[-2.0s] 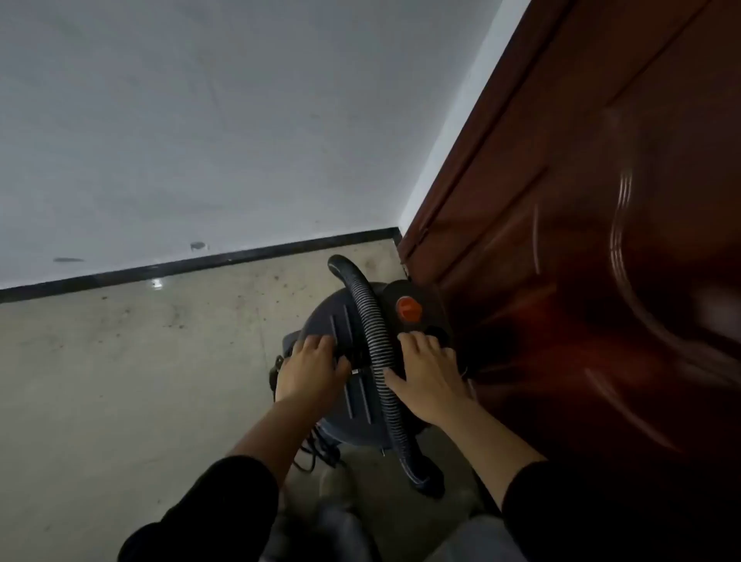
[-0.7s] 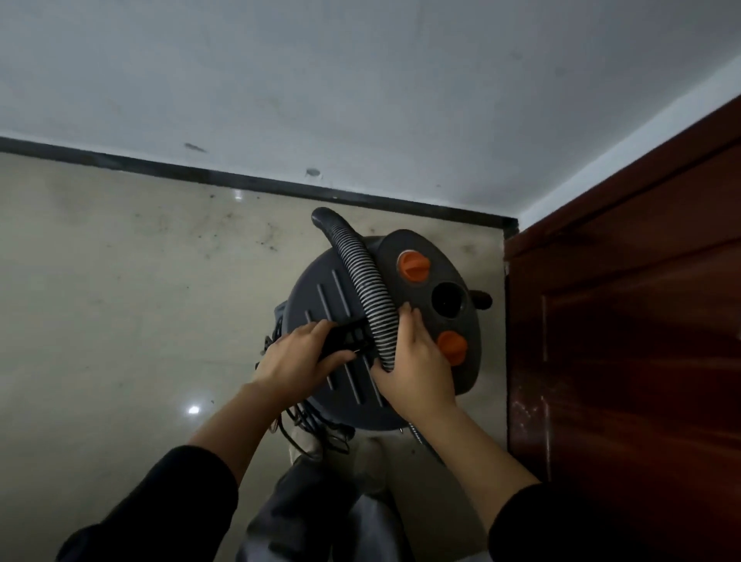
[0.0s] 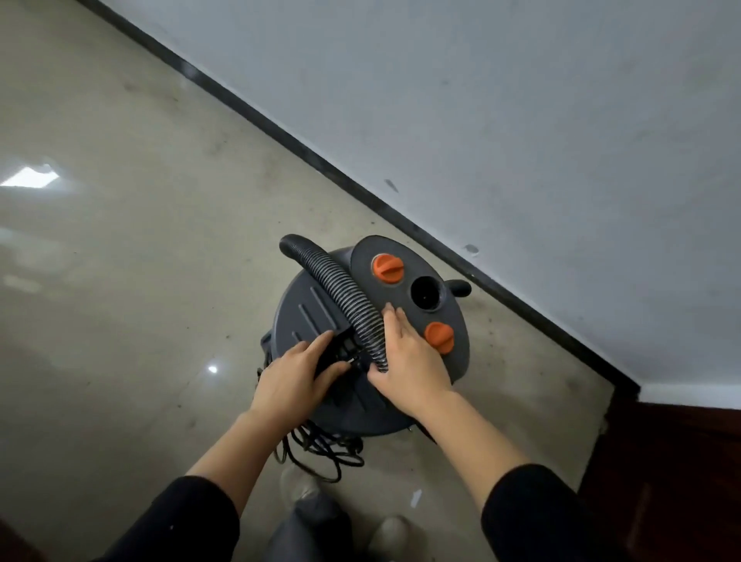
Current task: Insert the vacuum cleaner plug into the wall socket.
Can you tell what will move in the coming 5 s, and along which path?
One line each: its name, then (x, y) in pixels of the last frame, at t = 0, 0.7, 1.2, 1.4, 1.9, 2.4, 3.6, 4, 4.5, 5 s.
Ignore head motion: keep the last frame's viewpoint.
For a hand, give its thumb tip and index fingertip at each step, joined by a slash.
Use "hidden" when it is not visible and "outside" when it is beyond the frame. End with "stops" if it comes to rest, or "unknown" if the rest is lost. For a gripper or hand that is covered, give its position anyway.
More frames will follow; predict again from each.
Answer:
grey canister vacuum cleaner: (365, 336) (234, 241) (169, 166) (136, 134) (75, 63) outside outside outside outside outside
ribbed vacuum hose with nozzle: (353, 299) (175, 191) (82, 104) (44, 71) outside outside outside outside outside outside
left hand: (349, 357)/(332, 322) (194, 238)/(172, 215) (135, 143)/(107, 133) (98, 93)/(65, 84) (27, 22)/outside outside outside outside outside outside
right hand: (367, 356)/(388, 294) (215, 232)/(202, 172) (141, 128)/(115, 82) (109, 90)/(79, 48) (34, 2)/outside outside outside outside outside outside

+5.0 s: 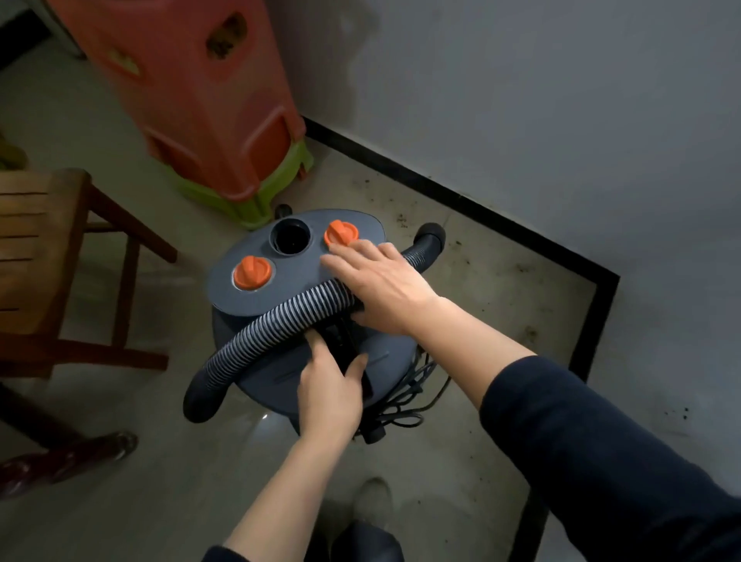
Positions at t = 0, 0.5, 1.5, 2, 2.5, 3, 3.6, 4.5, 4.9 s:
black power cord with plug: (405, 396) (405, 396) (403, 474) (371, 518) (358, 556) outside outside outside outside
ribbed vacuum hose with nozzle: (307, 308) (314, 289) stops
left hand: (359, 349)/(309, 320) (364, 443)/(359, 429) (354, 457)/(355, 443) (349, 491)/(341, 499) (350, 524)/(342, 538) outside outside (358, 556)/(356, 561) (291, 529)/(259, 529)
right hand: (355, 308)/(324, 253) (425, 400)/(431, 360) (408, 451)/(417, 453) (370, 417)/(375, 408) (381, 408)/(380, 421) (453, 490)/(449, 512) outside outside (601, 548)/(597, 559)

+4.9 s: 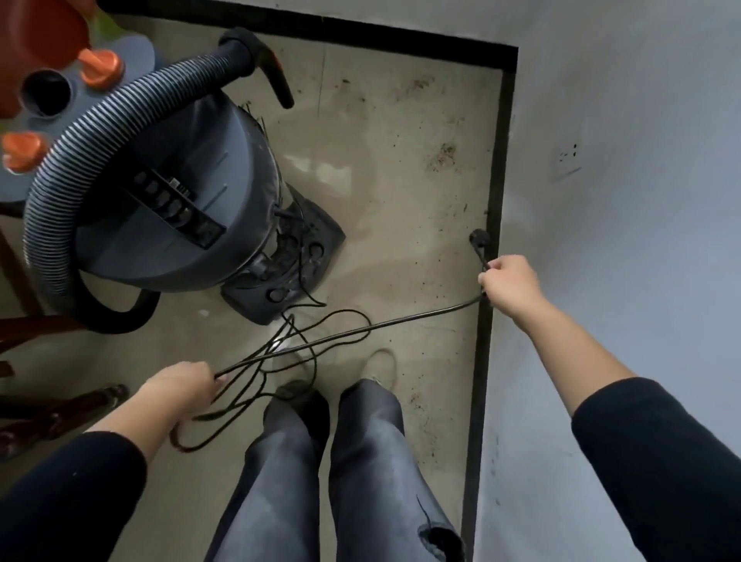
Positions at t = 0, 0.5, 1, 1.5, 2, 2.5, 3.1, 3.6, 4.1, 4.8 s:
black power cord with plug: (370, 328) (389, 339) (442, 276) (458, 237) (528, 218) (505, 229) (504, 223) (505, 220) (514, 214) (323, 354)
left hand: (227, 370)/(203, 382) (280, 366)/(279, 349) (443, 272)/(418, 292) (456, 182)/(443, 185) (562, 123)/(566, 134) (551, 144)/(552, 149) (555, 149)/(560, 152) (556, 147)/(559, 152) (565, 145)/(570, 151) (421, 182)/(421, 174)
right hand: (488, 280)/(485, 289) (468, 253)/(464, 252) (505, 154)/(499, 168) (533, 115)/(521, 132) (571, 120)/(557, 134) (571, 194)/(571, 169) (569, 193)/(567, 174) (564, 194)/(565, 177) (567, 195)/(566, 179) (467, 188)/(471, 181)

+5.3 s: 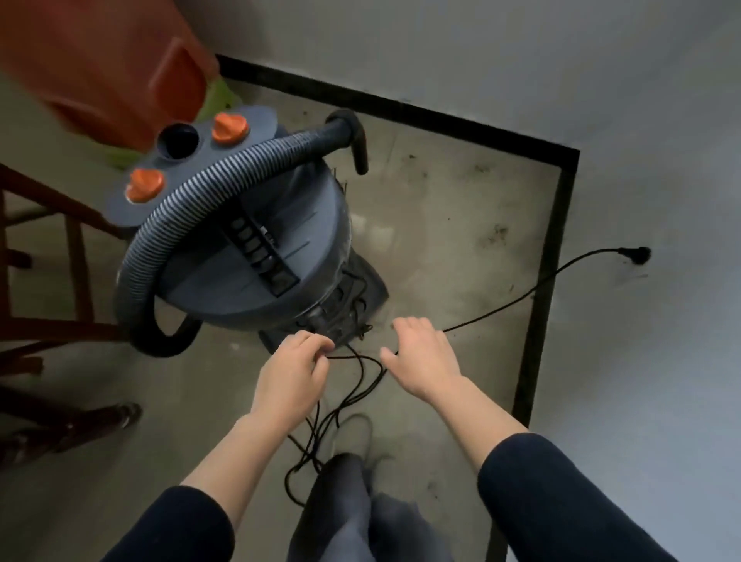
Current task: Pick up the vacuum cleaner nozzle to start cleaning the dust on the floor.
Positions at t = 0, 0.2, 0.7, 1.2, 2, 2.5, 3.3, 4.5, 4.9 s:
grey canister vacuum cleaner: (249, 232) (249, 232) (249, 232) (249, 232) (249, 232) (249, 232) (249, 232) (259, 225) (264, 230)
black power cord with plug: (361, 377) (361, 377) (361, 377) (275, 489) outside outside (205, 463) stops
ribbed vacuum hose with nozzle: (208, 185) (208, 185) (208, 185) (208, 185) (208, 185) (208, 185) (208, 185) (210, 180) (160, 125)
left hand: (320, 353)/(331, 344) (301, 388)/(308, 379) (300, 426)/(297, 419) (283, 448)/(282, 470) outside outside outside (195, 216)/(197, 179) (144, 156)/(139, 133)
right hand: (382, 340)/(391, 323) (366, 378)/(375, 362) (339, 431)/(344, 418) (320, 454)/(331, 456) outside outside outside (223, 217)/(241, 209) (213, 217)/(258, 216)

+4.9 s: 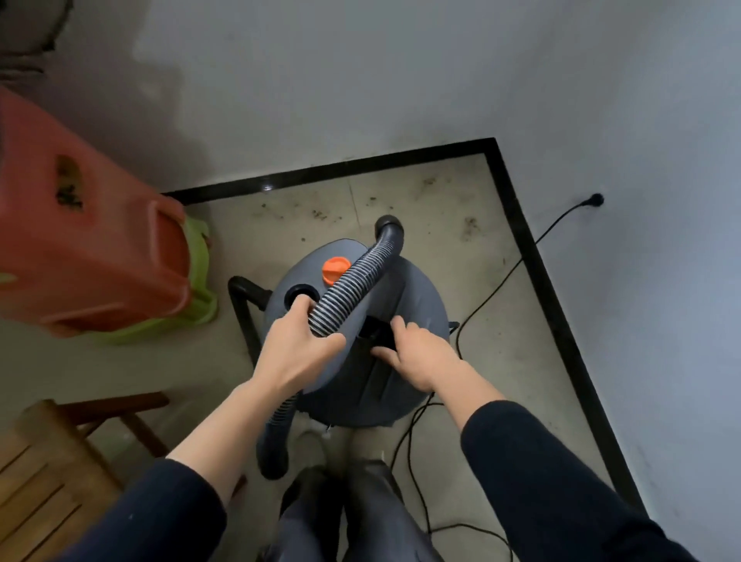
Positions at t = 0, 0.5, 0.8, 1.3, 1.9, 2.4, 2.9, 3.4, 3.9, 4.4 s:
grey canister vacuum cleaner: (359, 330) (430, 342) (457, 367) (442, 344) (447, 362) (493, 424) (504, 467) (451, 494) (436, 502) (436, 502)
ribbed vacuum hose with nozzle: (333, 307) (356, 279) (404, 277) (429, 274) (396, 266) (456, 315) (480, 348) (478, 369) (482, 368) (482, 348)
left hand: (338, 335)/(320, 320) (368, 311)/(351, 299) (419, 307)/(409, 295) (429, 294)/(429, 276) (391, 287)/(396, 263) (450, 343)/(473, 315) (489, 387)/(506, 357) (481, 416)/(503, 381) (482, 418)/(495, 384) (508, 382)/(500, 363)
right hand: (374, 346)/(392, 326) (455, 365)/(476, 352) (490, 416)/(508, 394) (478, 380)/(488, 366) (483, 387)/(500, 376) (564, 490)/(585, 467) outside/(602, 545) outside (561, 481)/(580, 487) (551, 493)/(560, 473)

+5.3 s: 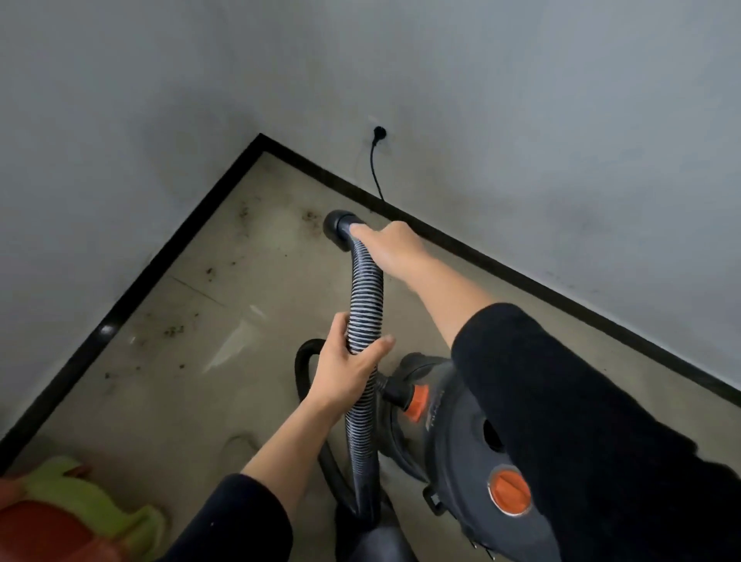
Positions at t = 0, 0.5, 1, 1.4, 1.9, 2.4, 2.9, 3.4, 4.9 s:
ribbed vacuum hose with nozzle: (366, 307) (241, 245) (157, 292) (155, 329) (202, 366) (209, 356) (212, 359) (202, 366) (218, 360)
left hand: (392, 335)/(368, 333) (200, 282)/(209, 273) (91, 278)/(117, 287) (143, 318)/(160, 322) (189, 362)/(197, 361) (203, 350)/(214, 351) (208, 352)/(214, 353) (197, 361)/(205, 359) (215, 356)/(219, 353)
right hand: (353, 225)/(370, 241) (236, 269)/(244, 258) (190, 319)/(195, 298) (168, 337)/(167, 323) (228, 371)/(219, 359) (224, 361)/(211, 350) (227, 360)/(208, 354) (216, 365)/(196, 360) (231, 361)/(210, 356)

